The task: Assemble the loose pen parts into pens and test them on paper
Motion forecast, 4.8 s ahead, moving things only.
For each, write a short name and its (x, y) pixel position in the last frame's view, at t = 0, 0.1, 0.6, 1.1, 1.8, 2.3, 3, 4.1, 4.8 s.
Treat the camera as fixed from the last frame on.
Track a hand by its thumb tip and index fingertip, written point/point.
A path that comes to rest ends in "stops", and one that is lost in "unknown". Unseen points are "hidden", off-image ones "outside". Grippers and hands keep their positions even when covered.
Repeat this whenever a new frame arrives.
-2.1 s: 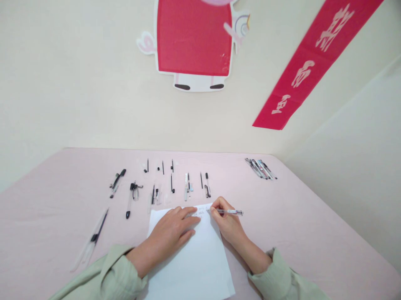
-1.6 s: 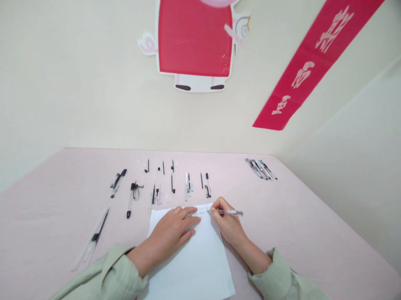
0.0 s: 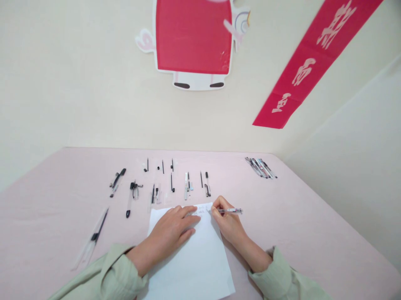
white and clear click pen: (227, 211) (227, 211) (228, 209) (228, 209) (228, 209) (228, 210) (228, 210) (235, 204) (233, 206)
right hand: (214, 209)/(216, 213) (215, 209)/(216, 213) (215, 208)/(216, 212) (215, 208)/(217, 213) (215, 208)/(217, 213) (216, 208)/(217, 212) (216, 209)/(217, 213) (222, 198)/(222, 206) (218, 200)/(220, 209)

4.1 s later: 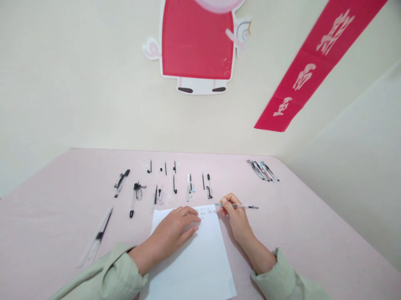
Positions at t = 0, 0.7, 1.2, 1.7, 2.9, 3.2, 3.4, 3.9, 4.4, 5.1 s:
white and clear click pen: (237, 206) (235, 207) (234, 209) (214, 210) (215, 204) stops
right hand: (224, 200)/(224, 207) (220, 202)/(222, 210) (215, 206)/(217, 213) (226, 197)/(215, 204) (235, 190)/(222, 197) (231, 192)/(225, 198) (235, 190)/(226, 198) (235, 190)/(224, 200) (226, 197)/(223, 199) (221, 200)/(220, 200)

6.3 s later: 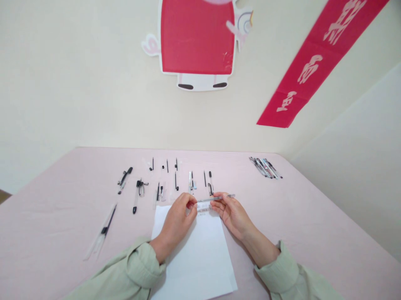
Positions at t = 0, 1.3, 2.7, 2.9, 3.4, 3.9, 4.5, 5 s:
white and clear click pen: (214, 199) (215, 200) (219, 199) (228, 203) (233, 205) (238, 205) (239, 204) (255, 184)
left hand: (195, 206)/(196, 207) (194, 207)/(195, 209) (193, 201)/(195, 204) (195, 201)/(196, 204) (200, 208)/(199, 214) (202, 212)/(200, 219) stops
right hand: (223, 194)/(217, 196) (223, 195)/(215, 198) (226, 193)/(220, 197) (230, 191)/(229, 193) (238, 186)/(233, 192) (246, 182)/(238, 194) (245, 184)/(238, 193) (249, 189)/(249, 180)

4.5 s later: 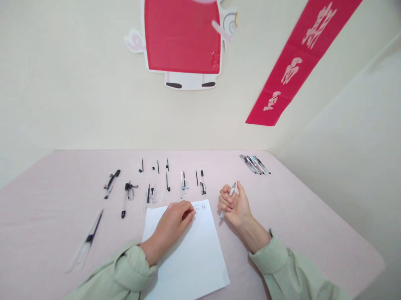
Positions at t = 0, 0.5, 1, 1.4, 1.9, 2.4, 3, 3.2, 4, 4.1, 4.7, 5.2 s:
white and clear click pen: (228, 201) (244, 181) (244, 189) (244, 163) stops
clear pen barrel with black grip: (203, 180) (203, 180) (203, 180) (203, 180) (203, 180) (203, 180) (208, 175) (208, 175) (212, 177) (212, 177) (188, 203) (197, 211)
left hand: (194, 213)/(193, 219) (193, 212)/(193, 219) (192, 213)/(192, 218) (193, 212)/(192, 218) (192, 213)/(192, 218) (193, 214)/(191, 219) (193, 213)/(191, 219) (193, 213)/(192, 219) (193, 214)/(192, 220) (192, 214)/(191, 220) (184, 195)/(184, 197) (186, 205)/(186, 205)
right hand: (235, 181)/(228, 191) (240, 186)/(239, 178) (251, 200)/(250, 200) (247, 172)/(247, 172) (249, 166)/(248, 166) (216, 176)/(215, 178) (209, 179)/(209, 179) (209, 178)/(208, 178) (206, 183)/(208, 183) (205, 184)/(207, 184) (186, 207)/(188, 207) (203, 194)/(203, 193)

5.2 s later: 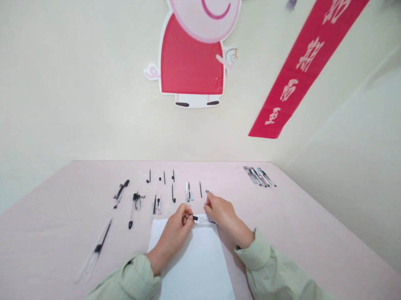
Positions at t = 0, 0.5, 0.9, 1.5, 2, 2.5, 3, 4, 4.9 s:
black ink refill: (200, 189) (200, 189) (200, 189) (200, 189) (200, 193) (198, 194) (197, 201) (198, 194) (203, 199)
small pen tip cone: (203, 205) (197, 206) (192, 207) (187, 207) (185, 200) (183, 199) (184, 199) (185, 200) (186, 202)
left hand: (191, 217)/(192, 218) (191, 223)/(195, 223) (192, 213)/(195, 207) (187, 208)/(186, 210) (184, 206)/(186, 203) (183, 203)/(184, 202) (182, 203)/(184, 201) (184, 205)/(185, 203) (185, 206)/(186, 205)
right hand: (208, 206)/(208, 205) (208, 203)/(206, 202) (191, 209)/(193, 210) (202, 201)/(205, 199) (210, 201)/(210, 202) (206, 200)/(206, 202) (201, 199)/(198, 200) (202, 192)/(204, 192) (195, 198)/(197, 200)

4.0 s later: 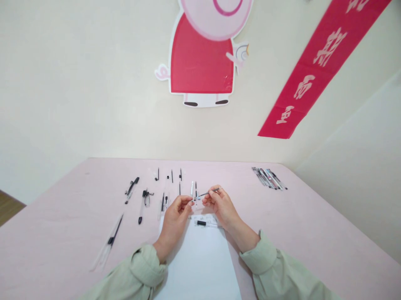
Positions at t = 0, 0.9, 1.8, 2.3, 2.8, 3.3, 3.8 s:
clear pen barrel with black grip: (209, 224) (209, 224) (209, 223) (237, 201) (237, 200) (237, 201) (218, 211)
black ink refill: (206, 193) (210, 198) (197, 199) (198, 200) (199, 202) (200, 203) (208, 211)
left hand: (191, 203)/(192, 202) (193, 204)/(193, 204) (191, 203)/(191, 202) (191, 204)/(191, 203) (192, 205)/(192, 204) (194, 205)/(195, 205) (202, 213)/(203, 213)
right hand: (209, 191)/(212, 192) (203, 198)/(204, 199) (220, 227)/(216, 224) (243, 203)/(240, 202) (244, 204)/(240, 202) (244, 204)/(240, 202) (225, 215)/(222, 215)

